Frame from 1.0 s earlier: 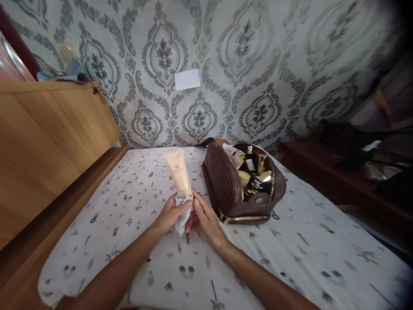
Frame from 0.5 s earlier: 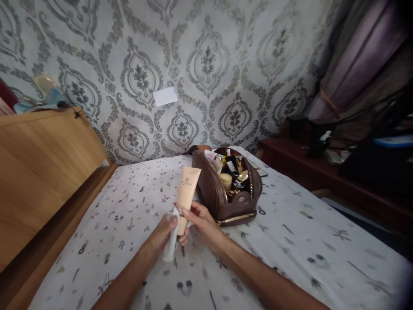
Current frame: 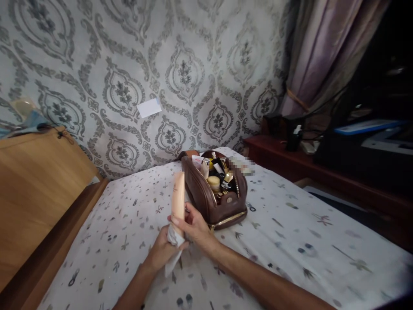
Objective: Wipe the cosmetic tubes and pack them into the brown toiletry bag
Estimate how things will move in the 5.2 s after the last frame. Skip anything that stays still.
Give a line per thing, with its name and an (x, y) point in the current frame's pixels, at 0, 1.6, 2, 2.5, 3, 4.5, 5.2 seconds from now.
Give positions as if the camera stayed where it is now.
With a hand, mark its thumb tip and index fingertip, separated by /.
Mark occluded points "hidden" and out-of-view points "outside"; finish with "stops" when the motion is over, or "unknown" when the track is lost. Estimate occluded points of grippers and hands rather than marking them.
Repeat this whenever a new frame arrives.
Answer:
peach cosmetic tube: (178, 203) (261, 196) (235, 172) (215, 179) (212, 181) (216, 190) (216, 190)
white wipe: (174, 245) (209, 183) (209, 181) (203, 183) (199, 185) (181, 189) (120, 195)
left hand: (192, 244)/(181, 236) (200, 185)/(202, 176) (200, 187)/(203, 176) (201, 188)/(203, 176) (201, 188)/(202, 177) (183, 181)/(185, 184) (122, 198)/(119, 191)
right hand: (173, 218)/(177, 213) (292, 205)/(271, 187) (247, 173)/(229, 175) (219, 186)/(206, 183) (213, 189)/(212, 185) (237, 165)/(234, 169) (246, 168)/(248, 171)

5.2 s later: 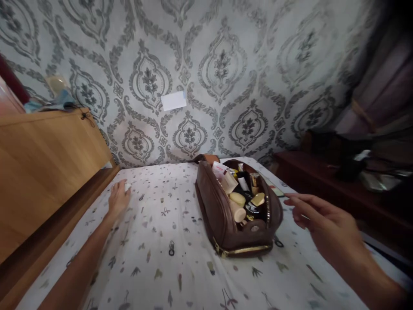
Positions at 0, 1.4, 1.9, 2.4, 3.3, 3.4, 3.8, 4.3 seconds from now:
white wipe: (127, 188) (128, 198) stops
left hand: (129, 190)/(127, 182) (210, 160)/(210, 161) (211, 155)/(211, 159) (211, 156)/(209, 154) unknown
right hand: (284, 193)/(285, 197) (238, 154)/(226, 163) (218, 150)/(215, 152) (216, 149)/(213, 150) (224, 147)/(224, 142) (224, 146)/(224, 143) (229, 154)/(230, 152) (235, 164)/(232, 160)

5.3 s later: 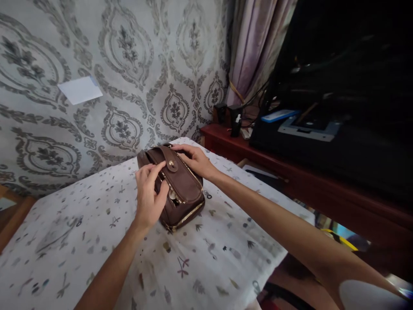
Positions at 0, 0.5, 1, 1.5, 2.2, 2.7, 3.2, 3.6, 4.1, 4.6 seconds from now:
left hand: (162, 178)/(166, 163) (183, 191)/(167, 162) (185, 194)/(166, 160) (185, 194)/(167, 161) (170, 183)/(159, 159) (149, 150)/(146, 154) (147, 155)/(144, 154) (147, 151)/(142, 151) (147, 149)/(140, 149) (146, 146)/(140, 148)
right hand: (175, 154)/(169, 150) (180, 151)/(172, 148) (181, 154)/(174, 153) (177, 159)/(170, 160) (177, 160)/(169, 159) (176, 159)/(170, 159) (178, 159)/(170, 159) (179, 159)/(170, 157) (178, 158)/(170, 158) (179, 157)/(171, 162)

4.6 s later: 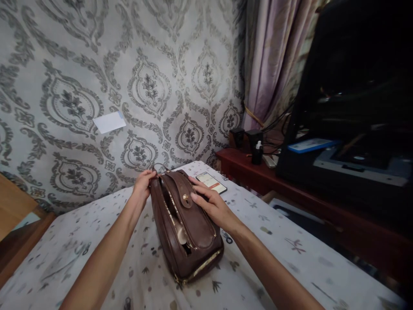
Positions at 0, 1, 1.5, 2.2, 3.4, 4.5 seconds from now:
left hand: (158, 173)/(152, 174) (172, 171)/(165, 170) (172, 166)/(166, 165) (171, 165)/(166, 165) (172, 163)/(167, 164) (158, 169)/(156, 174)
right hand: (190, 194)/(182, 196) (191, 196)/(182, 190) (192, 195)/(182, 190) (175, 182)/(170, 179) (175, 185)/(172, 175) (180, 192)/(176, 180)

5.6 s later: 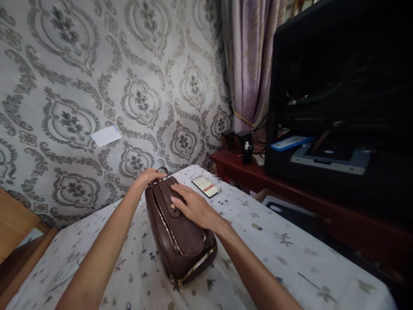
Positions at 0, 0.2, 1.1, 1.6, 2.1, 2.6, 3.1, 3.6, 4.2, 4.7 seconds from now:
right hand: (171, 198)/(169, 186) (172, 198)/(169, 187) (174, 196)/(169, 186) (182, 203)/(176, 191) (183, 204)/(175, 192) (183, 204)/(176, 192) (183, 206)/(175, 193) (183, 206)/(175, 193) (185, 206)/(177, 192) (189, 213)/(182, 199)

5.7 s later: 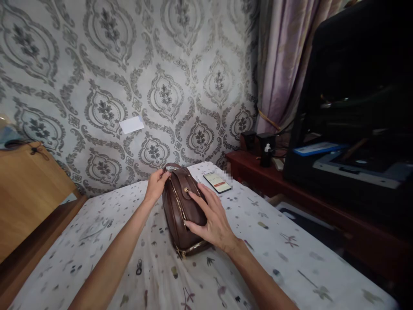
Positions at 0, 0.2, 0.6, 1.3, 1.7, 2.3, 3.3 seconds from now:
left hand: (169, 172)/(170, 177) (169, 173)/(171, 178) (185, 171)/(184, 163) (191, 174)/(189, 177) (191, 174)/(187, 174) (192, 173)/(188, 176) (197, 173)/(191, 178)
right hand: (186, 218)/(189, 192) (187, 217)/(189, 192) (196, 208)/(196, 190) (197, 208)/(196, 188) (193, 199)/(193, 184) (194, 197)/(193, 183) (198, 199)/(194, 187)

